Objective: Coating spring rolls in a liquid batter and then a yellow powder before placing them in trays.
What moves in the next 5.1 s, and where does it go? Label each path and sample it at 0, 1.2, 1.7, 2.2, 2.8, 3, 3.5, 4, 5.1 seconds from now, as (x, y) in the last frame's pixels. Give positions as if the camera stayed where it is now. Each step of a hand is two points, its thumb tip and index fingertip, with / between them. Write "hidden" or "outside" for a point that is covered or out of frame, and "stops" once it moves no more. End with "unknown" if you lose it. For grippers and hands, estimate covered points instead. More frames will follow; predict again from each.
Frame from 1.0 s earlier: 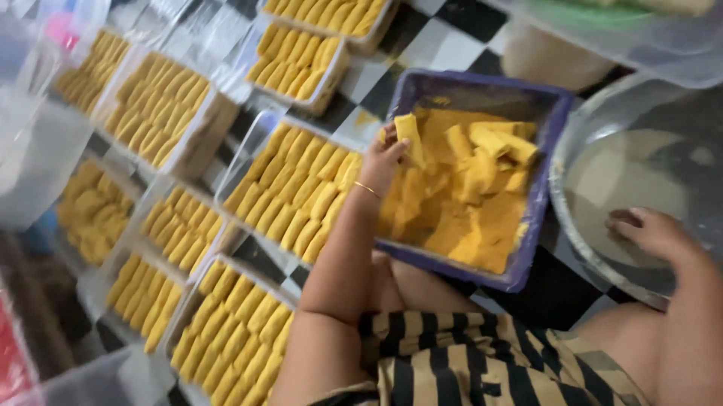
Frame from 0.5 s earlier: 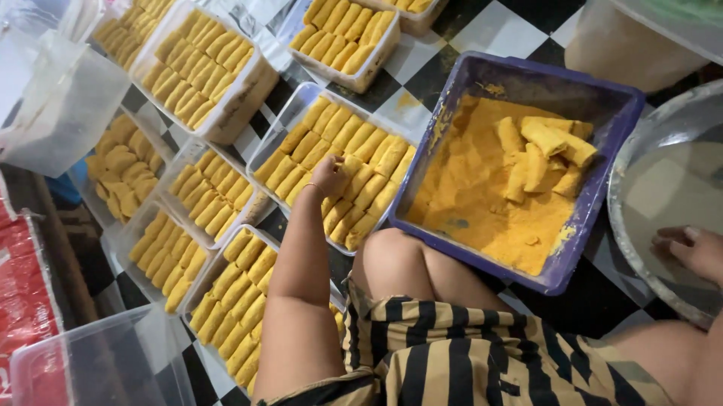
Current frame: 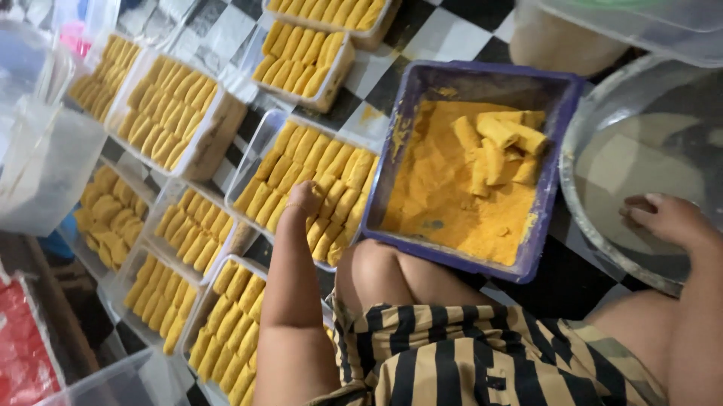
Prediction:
yellow coated spring roll: (323, 187) (306, 178) stops
yellow coated spring roll: (493, 161) (493, 161) (493, 161) (490, 164) (443, 141) (424, 132) (352, 151) (341, 157) (341, 157)
yellow coated spring roll: (478, 174) (478, 174) (478, 174) (478, 174) (478, 174) (478, 174) (478, 174) (476, 165) (330, 143)
left hand: (315, 193)/(318, 186) (328, 153)/(323, 130) (316, 179)/(318, 170) (495, 169)/(467, 165) (446, 179)/(467, 131) (427, 149)/(411, 122) (350, 155)/(344, 143) (481, 175)/(464, 172) (332, 144)/(327, 142)

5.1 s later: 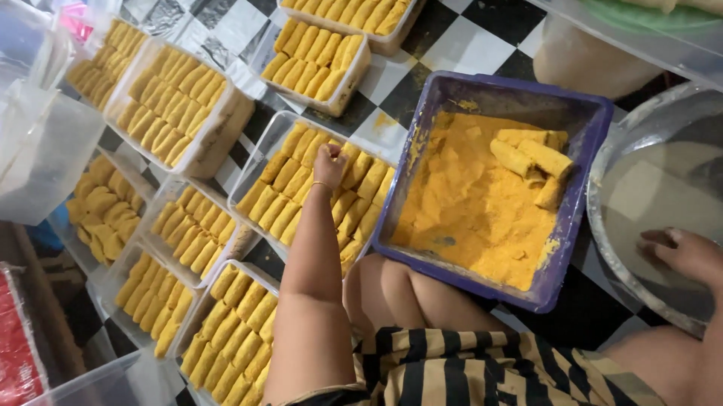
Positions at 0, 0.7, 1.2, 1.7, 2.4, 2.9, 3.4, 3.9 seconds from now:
yellow coated spring roll: (511, 158) (484, 134) (385, 140) (298, 146) hidden hidden hidden hidden
yellow coated spring roll: hidden (497, 163) (497, 163) (497, 163) (497, 163) (479, 174) (462, 184) (462, 176)
yellow coated spring roll: (546, 158) (546, 158) (546, 158) (546, 158) (546, 158) (539, 168) (490, 214) (490, 214)
left hand: (343, 155)/(338, 152) (488, 139)/(473, 141) (462, 156)/(475, 131) (305, 160)/(296, 145) (458, 135)/(462, 131) (567, 150)/(537, 146) (441, 184)/(447, 176) (467, 192)/(456, 174)
right hand: (640, 242)/(649, 237) (641, 245)/(638, 237) (641, 243)/(637, 238) (642, 240)/(638, 228) (622, 246)/(624, 238) (620, 244)/(621, 235) stops

